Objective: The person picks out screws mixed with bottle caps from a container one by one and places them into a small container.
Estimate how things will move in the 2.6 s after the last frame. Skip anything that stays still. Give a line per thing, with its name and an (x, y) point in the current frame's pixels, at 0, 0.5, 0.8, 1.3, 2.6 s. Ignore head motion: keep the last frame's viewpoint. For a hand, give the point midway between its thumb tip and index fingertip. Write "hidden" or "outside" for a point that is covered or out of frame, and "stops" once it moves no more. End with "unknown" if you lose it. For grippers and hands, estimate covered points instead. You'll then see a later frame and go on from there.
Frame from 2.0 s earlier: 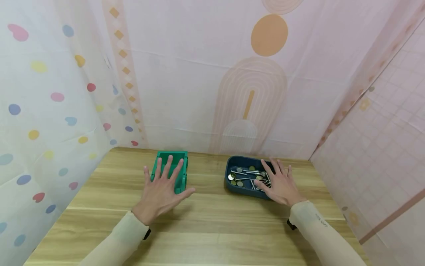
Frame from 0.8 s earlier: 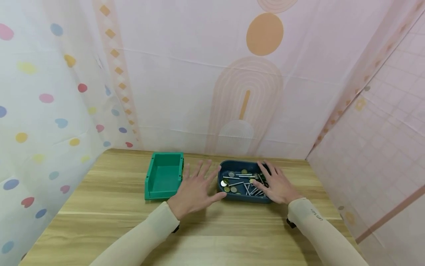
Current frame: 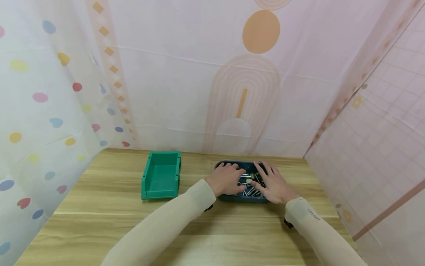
left hand: (235, 178) (240, 184) (244, 188) (248, 189) (239, 180)
right hand: (243, 171) (244, 171) (246, 170) (252, 170) (252, 170)

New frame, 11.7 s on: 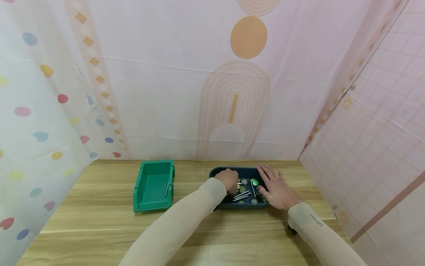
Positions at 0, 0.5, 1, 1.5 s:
long silver screw: hidden (235, 183) (223, 173) hidden
left hand: (222, 189) (219, 183) (212, 175) unknown

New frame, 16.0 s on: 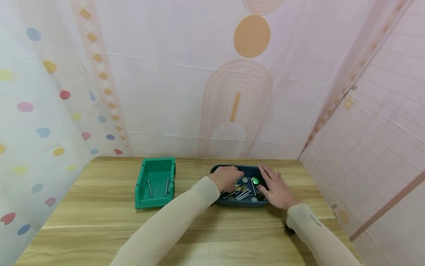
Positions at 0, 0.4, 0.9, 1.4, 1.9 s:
left hand: (229, 183) (225, 185) (223, 184) (219, 184) unknown

